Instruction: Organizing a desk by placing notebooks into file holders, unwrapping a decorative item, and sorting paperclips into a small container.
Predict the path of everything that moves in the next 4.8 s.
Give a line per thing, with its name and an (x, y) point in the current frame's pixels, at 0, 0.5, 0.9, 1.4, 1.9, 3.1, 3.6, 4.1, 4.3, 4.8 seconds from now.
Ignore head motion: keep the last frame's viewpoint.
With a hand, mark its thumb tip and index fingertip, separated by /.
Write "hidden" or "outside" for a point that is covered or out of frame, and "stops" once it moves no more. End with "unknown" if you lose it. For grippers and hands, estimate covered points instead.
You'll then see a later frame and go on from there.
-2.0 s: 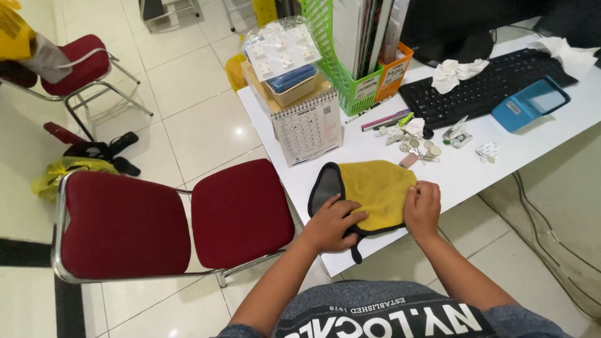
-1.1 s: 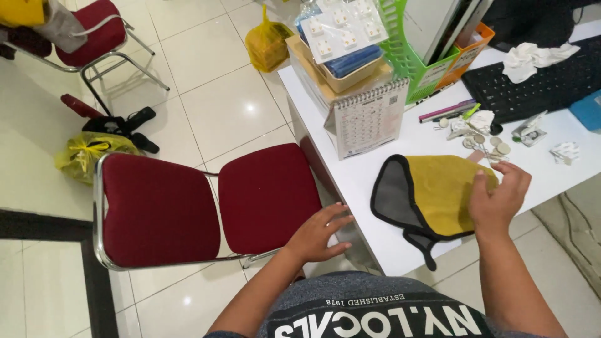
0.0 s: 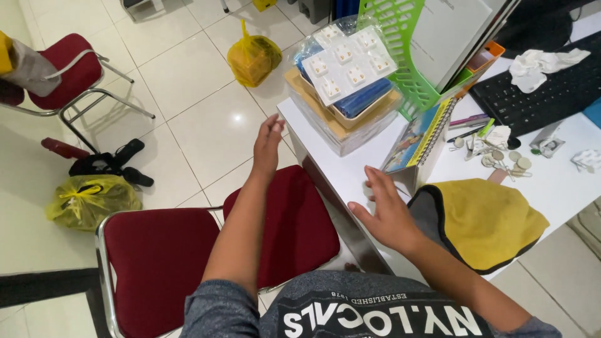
stack of boxes with plastic-wrapped white packs: (344, 83) (344, 83) (344, 82) (337, 91) (328, 107) (312, 141) (295, 178) (254, 219) (250, 236) (269, 255)
left hand: (277, 125)/(277, 116) (276, 75)/(276, 71) (284, 67)/(281, 69) (281, 101)/(276, 96) (266, 140)/(266, 137) (260, 149)/(265, 144) (254, 174)/(259, 170) (202, 236)/(221, 227) (188, 256)/(213, 244) (208, 256)/(226, 256)
right hand: (352, 206)/(368, 170) (371, 129)/(387, 125) (371, 130)/(379, 133) (370, 136)/(377, 130) (371, 147)/(375, 132) (370, 146)/(356, 152) (340, 162)/(332, 162) (290, 195)/(286, 196) (275, 211)/(274, 211) (293, 230)/(293, 232)

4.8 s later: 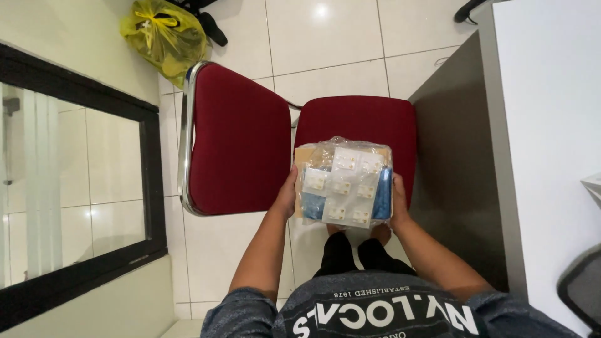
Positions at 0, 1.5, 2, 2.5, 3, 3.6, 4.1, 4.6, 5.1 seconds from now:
stack of boxes with plastic-wrapped white packs: (345, 184) (332, 179) (335, 173) stops
left hand: (299, 158)/(308, 166) (284, 154)/(297, 156) (281, 186)/(289, 180) (323, 163)/(328, 143) (544, 74)/(548, 34) outside outside outside outside
right hand: (390, 173)/(385, 174) (363, 170)/(362, 167) (380, 173)/(389, 156) (464, 208)/(462, 190) outside outside outside outside outside

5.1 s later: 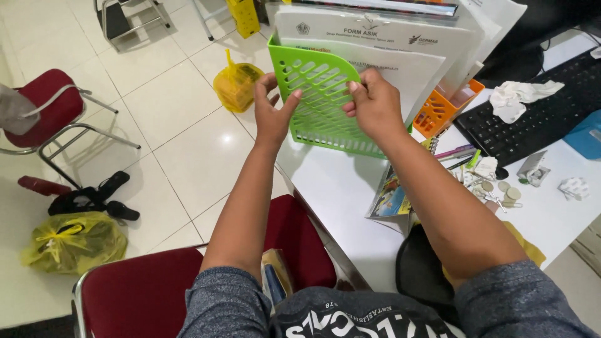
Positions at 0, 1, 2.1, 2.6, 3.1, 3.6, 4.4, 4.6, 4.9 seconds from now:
green file holder with papers: (362, 89) (314, 119) (286, 140) (207, 185) (208, 227) (212, 233) (213, 243) (206, 243) (203, 247)
left hand: (301, 93)/(277, 76) (265, 139)/(228, 100) (202, 188)/(182, 153) (128, 242)/(115, 214) (152, 258)/(155, 239) (158, 265)/(169, 245) (165, 270)/(164, 254) (154, 273)/(157, 254) (167, 274)/(157, 263)
right hand: (355, 82)/(349, 87) (397, 173)/(407, 147) (356, 141)/(356, 141) (284, 174)/(288, 174) (254, 211)/(259, 211) (256, 216)/(261, 217) (264, 224)/(267, 225) stops

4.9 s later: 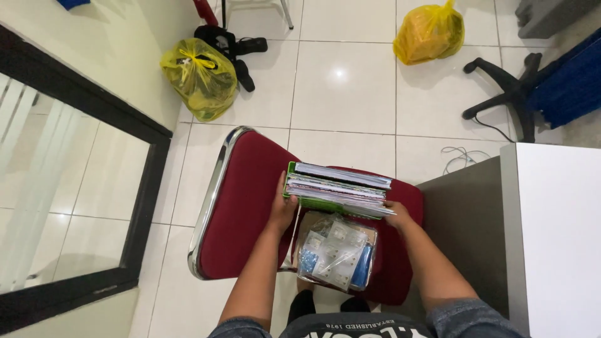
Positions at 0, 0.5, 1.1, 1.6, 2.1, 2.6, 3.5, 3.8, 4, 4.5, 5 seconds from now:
green file holder with papers: (336, 191) (337, 206) stops
orange file holder with papers: outside outside outside outside outside outside outside outside outside outside (518, 215)
left hand: (300, 193)/(286, 170) (296, 201)/(271, 169) (377, 228)/(369, 168) (562, 327)/outside outside outside outside outside outside outside (568, 194)/(552, 91)
right hand: (379, 208)/(380, 204) (399, 200)/(402, 194) (479, 230)/(484, 209) outside outside outside outside outside outside outside (502, 302)/(531, 292)

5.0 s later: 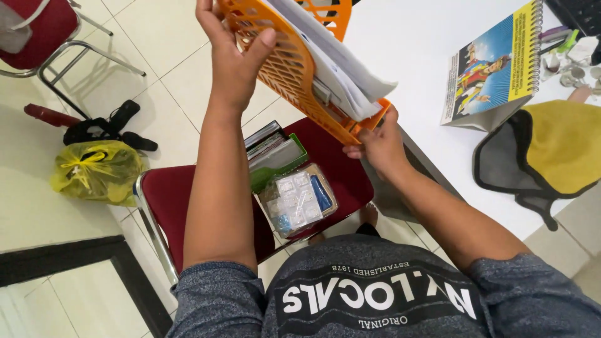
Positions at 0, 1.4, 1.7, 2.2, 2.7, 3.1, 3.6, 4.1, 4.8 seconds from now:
spiral desk calendar: (493, 68) (493, 68) (493, 68) (493, 68) (493, 68) (489, 67) (501, 47) (438, 60) (243, 200)
orange file holder with papers: (305, 68) (342, 135) (337, 136) (332, 146) (331, 147) (320, 147) stops
left hand: (271, 34)/outside (329, 102)/(311, 90) (317, 103)/(305, 92) (325, 113)/(302, 102) (320, 118)/(303, 93) (393, 117)/(382, 78) (443, 96)/(442, 50) (383, 85)/(361, 5) (208, 200)/(201, 194)
right hand: (358, 125)/(373, 106) (353, 185)/(361, 177) (349, 182)/(361, 172) (342, 192)/(348, 188) (381, 188)/(372, 180) (485, 118)/(536, 85) (525, 99)/(520, 103) (475, 90)/(468, 92) (282, 168)/(269, 164)

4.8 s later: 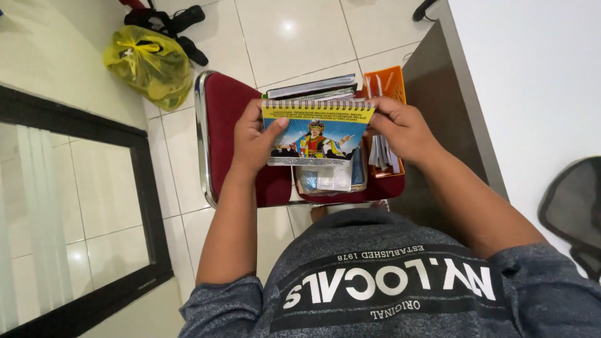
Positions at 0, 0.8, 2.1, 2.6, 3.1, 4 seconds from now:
spiral desk calendar: (315, 133) (331, 152) (331, 137) stops
left hand: (286, 116)/(281, 107) (314, 150)/(315, 140) (315, 153)/(311, 127) (315, 154)/(313, 134) (308, 156)/(310, 136) (542, 254)/(569, 238)
right hand: (369, 117)/(356, 108) (365, 139)/(363, 137) (361, 142)/(358, 122) (362, 145)/(362, 133) (394, 156)/(397, 148) outside

